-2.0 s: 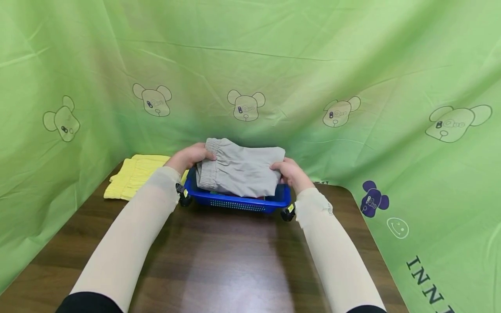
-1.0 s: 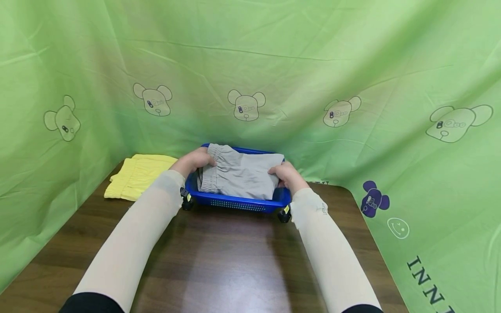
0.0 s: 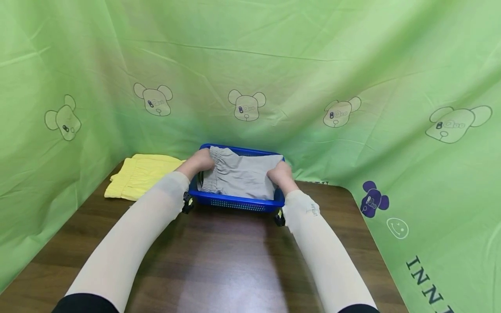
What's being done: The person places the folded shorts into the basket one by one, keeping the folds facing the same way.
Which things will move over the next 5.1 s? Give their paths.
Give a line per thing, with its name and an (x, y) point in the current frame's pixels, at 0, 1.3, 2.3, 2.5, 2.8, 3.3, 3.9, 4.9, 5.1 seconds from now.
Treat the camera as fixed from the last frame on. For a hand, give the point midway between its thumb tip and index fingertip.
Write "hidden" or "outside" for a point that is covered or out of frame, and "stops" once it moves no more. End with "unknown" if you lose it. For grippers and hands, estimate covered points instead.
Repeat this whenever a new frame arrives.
left hand: (213, 160) (219, 166) (216, 178) (216, 180) (217, 182) (220, 182) (218, 186) (191, 183) (184, 183)
right hand: (278, 174) (282, 168) (277, 178) (276, 180) (275, 180) (274, 184) (270, 187) (262, 188) (260, 188)

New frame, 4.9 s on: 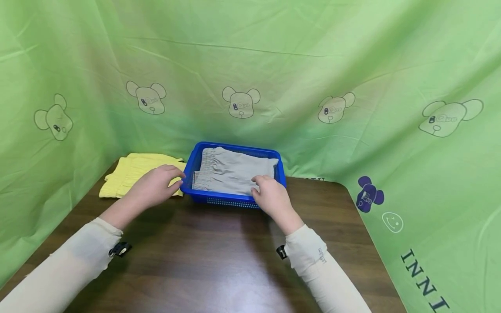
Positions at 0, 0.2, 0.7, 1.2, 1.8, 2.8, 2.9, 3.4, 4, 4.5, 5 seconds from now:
folded yellow shorts: (139, 173) (139, 173) (139, 173) (139, 173) (139, 173) (139, 173) (144, 175) (144, 176) (143, 180) (142, 187) (141, 193)
left hand: (186, 182) (179, 181) (165, 182) (159, 182) (153, 180) (155, 179) (155, 180) (155, 184) (153, 189) (151, 196) (149, 204)
right hand: (257, 185) (255, 186) (236, 192) (216, 202) (198, 207) (180, 215) (179, 215) (175, 216) (175, 220) (172, 222) (169, 220)

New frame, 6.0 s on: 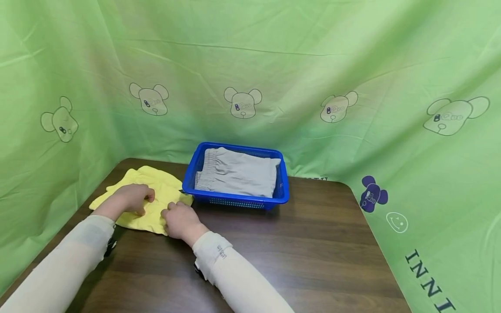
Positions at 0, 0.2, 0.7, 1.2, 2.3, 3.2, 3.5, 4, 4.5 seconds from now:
folded yellow shorts: (144, 198) (144, 200) (144, 204) (146, 208) (151, 215) (162, 222) (166, 223) (175, 226) (182, 229)
left hand: (148, 210) (147, 211) (147, 215) (148, 219) (155, 228) (168, 235) (172, 236) (181, 239) (192, 240)
right hand: (169, 224) (168, 225) (167, 230) (166, 235) (176, 246) (190, 252) (195, 253) (206, 255) (217, 258)

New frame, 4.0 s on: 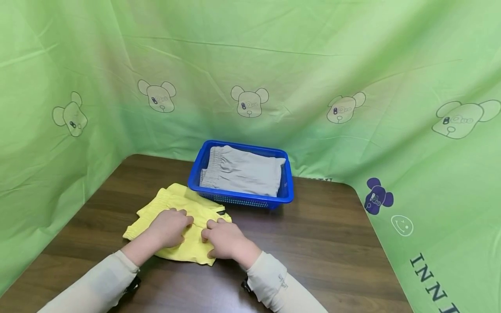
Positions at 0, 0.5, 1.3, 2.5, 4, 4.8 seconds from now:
folded yellow shorts: (180, 223) (187, 226) (204, 232) (224, 235) (233, 235) (234, 236)
left hand: (186, 235) (196, 237) (213, 244) (235, 249) (212, 222) (206, 220)
right hand: (210, 252) (221, 255) (240, 257) (264, 255) (271, 240) (283, 233)

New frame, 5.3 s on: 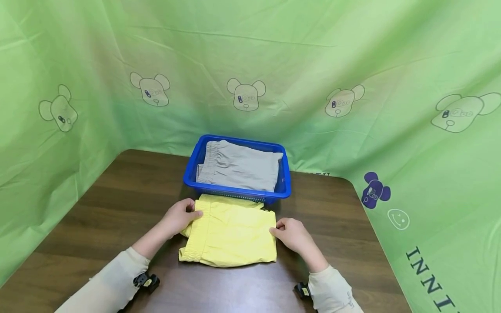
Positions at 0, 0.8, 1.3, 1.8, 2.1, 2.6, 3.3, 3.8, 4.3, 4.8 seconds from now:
right hand: (278, 232) (273, 231) (272, 231) (272, 231) (271, 232) (270, 231) (268, 231) (269, 231) (271, 230) (273, 228)

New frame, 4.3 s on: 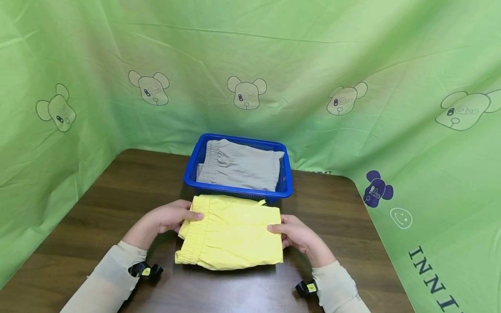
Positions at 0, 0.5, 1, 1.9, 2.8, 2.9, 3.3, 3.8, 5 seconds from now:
folded yellow shorts: (231, 232) (231, 232) (232, 229) (233, 219) (237, 209) (237, 207) (237, 197) (238, 186) (240, 164)
left hand: (207, 217) (207, 215) (206, 212) (205, 201) (207, 188) (207, 186) (206, 178) (207, 167) (211, 148)
right hand: (272, 230) (274, 228) (276, 223) (279, 213) (286, 204) (286, 202) (286, 192) (286, 182) (283, 160)

